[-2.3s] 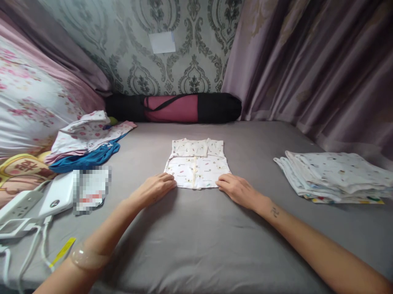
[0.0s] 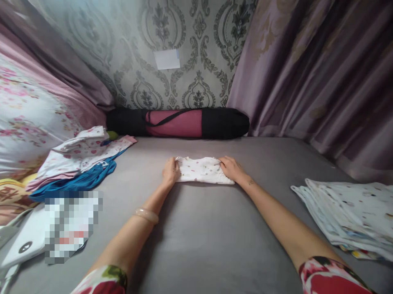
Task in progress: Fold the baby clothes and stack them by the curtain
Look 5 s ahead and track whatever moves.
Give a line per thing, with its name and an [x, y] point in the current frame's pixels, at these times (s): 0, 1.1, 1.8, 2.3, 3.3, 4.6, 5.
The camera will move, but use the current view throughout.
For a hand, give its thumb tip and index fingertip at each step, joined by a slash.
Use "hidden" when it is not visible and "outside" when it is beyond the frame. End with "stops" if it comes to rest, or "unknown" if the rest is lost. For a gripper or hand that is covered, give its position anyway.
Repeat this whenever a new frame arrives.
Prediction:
left hand: [176, 162]/[179, 163] [176, 164]/[177, 163] [173, 163]/[171, 159] [195, 172]/[193, 163] [196, 171]/[193, 162] [182, 164]/[180, 159] [183, 167]/[181, 162]
right hand: [222, 163]/[218, 162] [204, 160]/[207, 158] [209, 160]/[204, 156] [197, 173]/[196, 162] [205, 170]/[205, 161] [205, 167]/[207, 159] [196, 168]/[198, 159]

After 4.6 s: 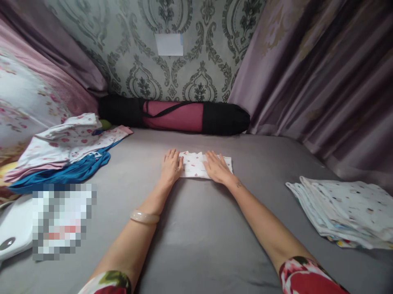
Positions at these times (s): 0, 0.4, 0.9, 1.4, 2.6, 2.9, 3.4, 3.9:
left hand: [182, 158]/[180, 153] [183, 162]/[180, 156] [173, 160]/[177, 151] [167, 158]/[171, 150] [166, 150]/[170, 148] [199, 163]/[200, 157] [202, 166]/[202, 157] [202, 166]/[200, 156]
right hand: [205, 162]/[207, 154] [196, 162]/[198, 154] unknown

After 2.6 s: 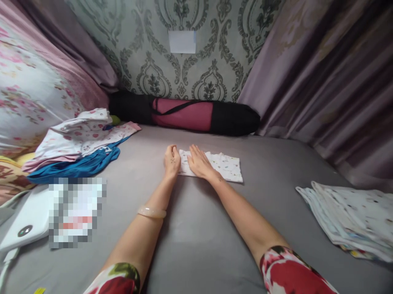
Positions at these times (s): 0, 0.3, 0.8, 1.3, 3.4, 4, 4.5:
white patterned baby shirt: [208, 166] [209, 165] [210, 166] [211, 167] [215, 160] [215, 201] [214, 203]
left hand: [175, 148]/[178, 146] [207, 163]/[209, 156] [210, 166]/[210, 156] [211, 166]/[209, 156] [186, 151]/[188, 145] [174, 210]/[185, 209] [204, 208]/[203, 206]
right hand: [189, 157]/[190, 148] [213, 165]/[211, 156] [217, 165]/[216, 156] [222, 163]/[222, 155] [248, 162]/[244, 158] [261, 219]/[247, 218] [229, 205]/[219, 195]

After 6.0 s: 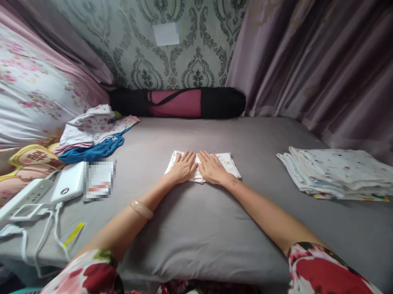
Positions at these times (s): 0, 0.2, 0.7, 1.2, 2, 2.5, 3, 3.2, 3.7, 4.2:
left hand: [196, 164]/[195, 155] [191, 161]/[191, 153] [189, 161]/[188, 153] [199, 170]/[197, 157] [190, 166]/[186, 155] [182, 164]/[181, 154] [177, 161]/[177, 154] stops
right hand: [200, 165]/[198, 154] [197, 164]/[194, 153] [194, 165]/[191, 155] [201, 167]/[198, 156] [215, 165]/[215, 155] [222, 165]/[223, 156] [211, 163]/[212, 155] [205, 161]/[206, 153] [191, 163]/[192, 154] [191, 162]/[190, 153]

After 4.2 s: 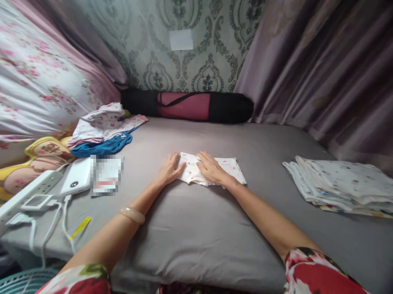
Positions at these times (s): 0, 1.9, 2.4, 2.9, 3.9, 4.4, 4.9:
white patterned baby shirt: [209, 169] [295, 170] outside [373, 179] [340, 177] [366, 180] [366, 180]
left hand: [184, 163]/[182, 155] [275, 149]/[265, 143] [343, 162]/[342, 153] [337, 172]/[328, 164] [295, 173]/[283, 167] [220, 162]/[213, 159] [196, 167]/[192, 170]
right hand: [198, 164]/[197, 155] [329, 175]/[321, 169] unknown

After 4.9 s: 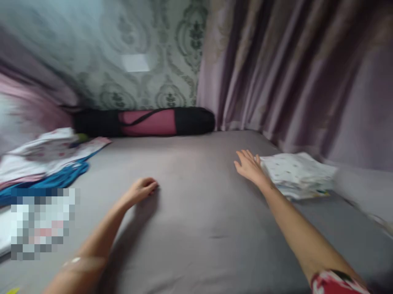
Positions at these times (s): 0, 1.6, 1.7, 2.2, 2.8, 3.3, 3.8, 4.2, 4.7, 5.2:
pink patterned long-sleeve baby top: [46, 154] [44, 151] [45, 150] [58, 132] [97, 143] [109, 168] [154, 173] [174, 180] [174, 178] [163, 177]
left hand: [161, 186]/[158, 190] [16, 182]/[13, 171] [14, 176]/[12, 168] [32, 113]/[33, 116] [103, 117]/[108, 121] [129, 140]/[136, 147] [149, 166]/[158, 159] [170, 176]/[176, 168] [172, 171]/[175, 168] [174, 165]/[176, 168]
right hand: [237, 162]/[237, 153] [156, 187]/[157, 178] [157, 186]/[158, 178] [157, 187]/[158, 178] [157, 174]/[158, 165] [161, 163]/[158, 164] [200, 153]/[203, 158] [211, 165]/[215, 170] [210, 167]/[217, 171] [185, 164]/[181, 159]

